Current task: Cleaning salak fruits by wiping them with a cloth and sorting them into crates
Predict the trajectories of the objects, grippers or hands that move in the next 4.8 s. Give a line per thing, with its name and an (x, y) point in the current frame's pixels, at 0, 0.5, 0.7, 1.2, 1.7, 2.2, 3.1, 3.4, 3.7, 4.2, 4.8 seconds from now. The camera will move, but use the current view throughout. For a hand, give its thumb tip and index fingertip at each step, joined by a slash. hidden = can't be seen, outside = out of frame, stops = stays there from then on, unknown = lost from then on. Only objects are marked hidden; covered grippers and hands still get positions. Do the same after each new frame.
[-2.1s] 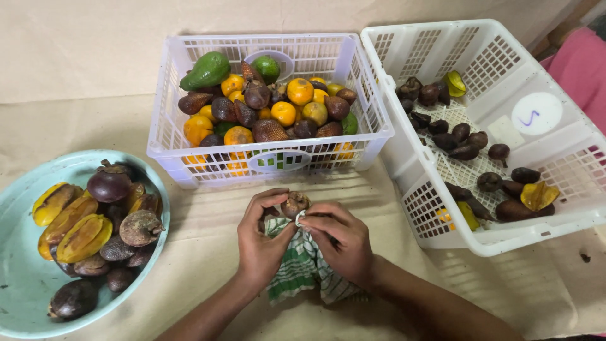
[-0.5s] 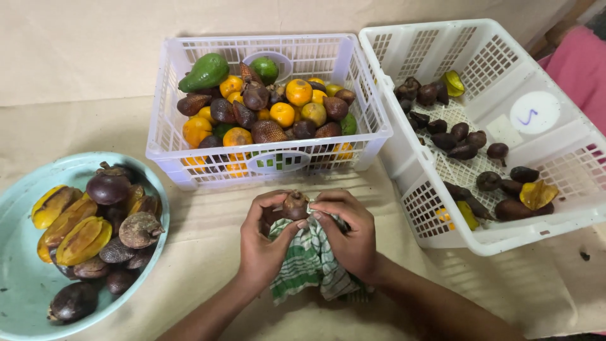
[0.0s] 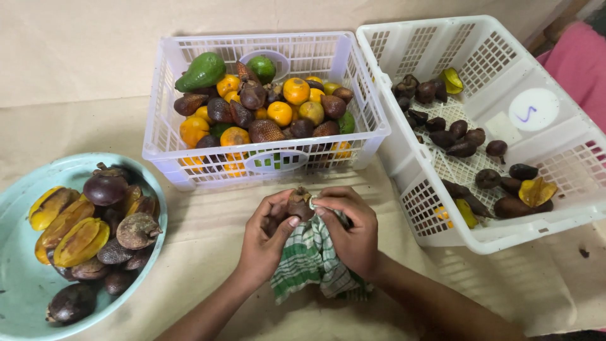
green and white checked cloth: (312, 259) (313, 259) (312, 259) (310, 259) (307, 261) (310, 267) (311, 268) (313, 270) (312, 264) (317, 270) (314, 264)
left hand: (296, 217)/(293, 193) (298, 218)/(296, 195) (296, 217)/(292, 194) (292, 213)/(292, 192) (291, 214)/(291, 196) (289, 210)/(300, 203) (283, 207)/(292, 211) (283, 209)/(297, 210) (280, 208)/(298, 206) (283, 207)/(301, 210) (293, 211)/(297, 195)
right hand: (320, 207)/(315, 201) (316, 207)/(311, 203) (314, 207)/(310, 203) (315, 204)/(311, 200) (312, 216)/(304, 211) (307, 220)/(301, 215) (307, 217)/(299, 214) (304, 223)/(297, 217) (307, 209)/(305, 205) (309, 220)/(303, 217) (313, 204)/(312, 200)

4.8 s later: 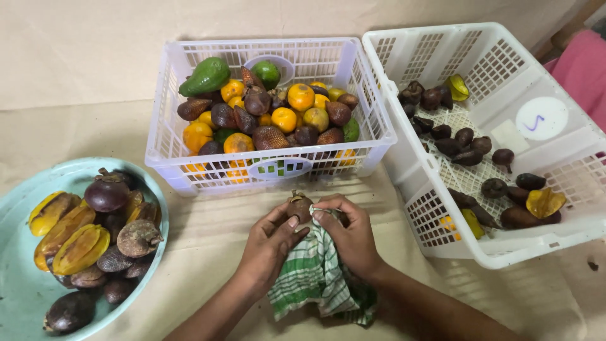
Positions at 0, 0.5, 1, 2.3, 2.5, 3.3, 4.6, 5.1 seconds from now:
left hand: (296, 220)/(300, 203) (297, 220)/(301, 203) (297, 222)/(301, 199) (311, 232)/(308, 199) (299, 219)/(297, 195) (306, 229)/(307, 197) (295, 215)/(302, 198) (294, 215)/(298, 202)
right hand: (317, 213)/(315, 209) (317, 213)/(314, 210) (314, 219)/(312, 215) (324, 209)/(319, 205) (312, 222)/(307, 217) (327, 208)/(328, 208) (313, 217)/(313, 208) (316, 217)/(315, 211)

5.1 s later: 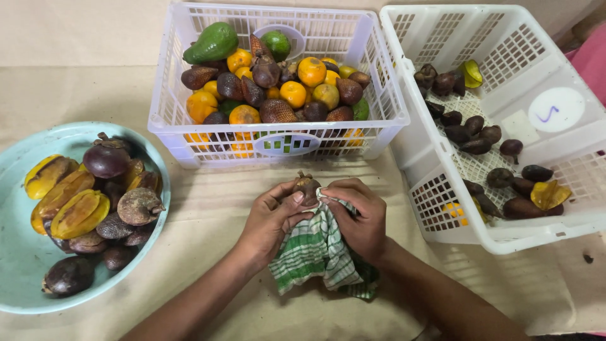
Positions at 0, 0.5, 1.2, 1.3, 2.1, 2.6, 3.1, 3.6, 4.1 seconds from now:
small brown mangosteen: (306, 190) (305, 187) (305, 187) (304, 188) (306, 187) (307, 189) (310, 189) (312, 191) (317, 196)
left hand: (301, 195)/(305, 182) (296, 190)/(303, 186) (296, 189)/(301, 186) (296, 188)/(301, 187) (299, 193)/(300, 179) (308, 198)/(307, 167) (306, 200)/(307, 167) (306, 199)/(306, 166) (307, 206)/(312, 169)

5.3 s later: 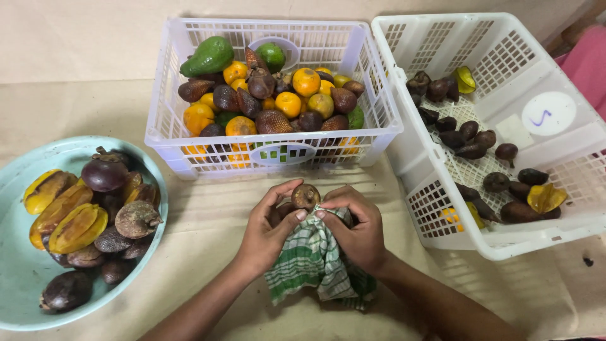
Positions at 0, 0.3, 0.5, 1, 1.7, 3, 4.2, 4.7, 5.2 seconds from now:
left hand: (303, 213)/(298, 179) (305, 215)/(302, 181) (310, 220)/(308, 187) (307, 217)/(308, 185) (303, 212)/(310, 185) (310, 214)/(309, 189) (303, 209)/(307, 184) (308, 214)/(304, 183) (305, 214)/(298, 193)
right hand: (317, 210)/(320, 206) (324, 207)/(326, 204) (332, 198)/(332, 195) (331, 198)/(330, 194) (331, 195)/(328, 192) (319, 213)/(319, 208) (325, 195)/(317, 188) (318, 208)/(314, 196) (323, 205)/(318, 193)

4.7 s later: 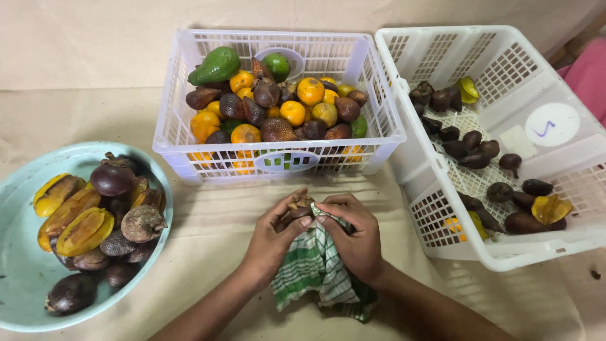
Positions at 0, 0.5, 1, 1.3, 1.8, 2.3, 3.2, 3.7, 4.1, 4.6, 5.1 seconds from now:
right hand: (320, 215)/(316, 203) (325, 212)/(320, 200) (325, 210)/(320, 199) (325, 210)/(321, 202) (326, 215)/(319, 209) (331, 214)/(321, 210) (335, 220)/(328, 214) (332, 224)/(322, 217) (335, 215)/(327, 210) (335, 215)/(324, 210) (329, 212)/(322, 208)

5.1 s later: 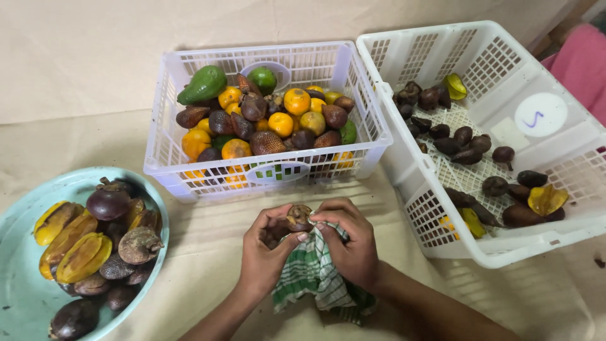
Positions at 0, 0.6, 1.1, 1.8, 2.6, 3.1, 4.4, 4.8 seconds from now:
small brown mangosteen: (300, 218) (302, 219) (282, 202) (280, 203) (302, 208) (299, 205) (299, 206) (296, 209)
left hand: (306, 236)/(293, 208) (297, 229)/(304, 213) (275, 211)/(278, 194) (282, 213)/(276, 195) (296, 226)/(292, 195) (303, 221)/(290, 193) (297, 222)/(283, 193) (299, 225)/(280, 195)
right hand: (320, 221)/(313, 218) (323, 226)/(314, 222) (318, 215)/(312, 209) (311, 226)/(308, 228) (317, 212)/(308, 193) (309, 223)/(307, 187) (310, 221)/(309, 189) (310, 224)/(311, 193)

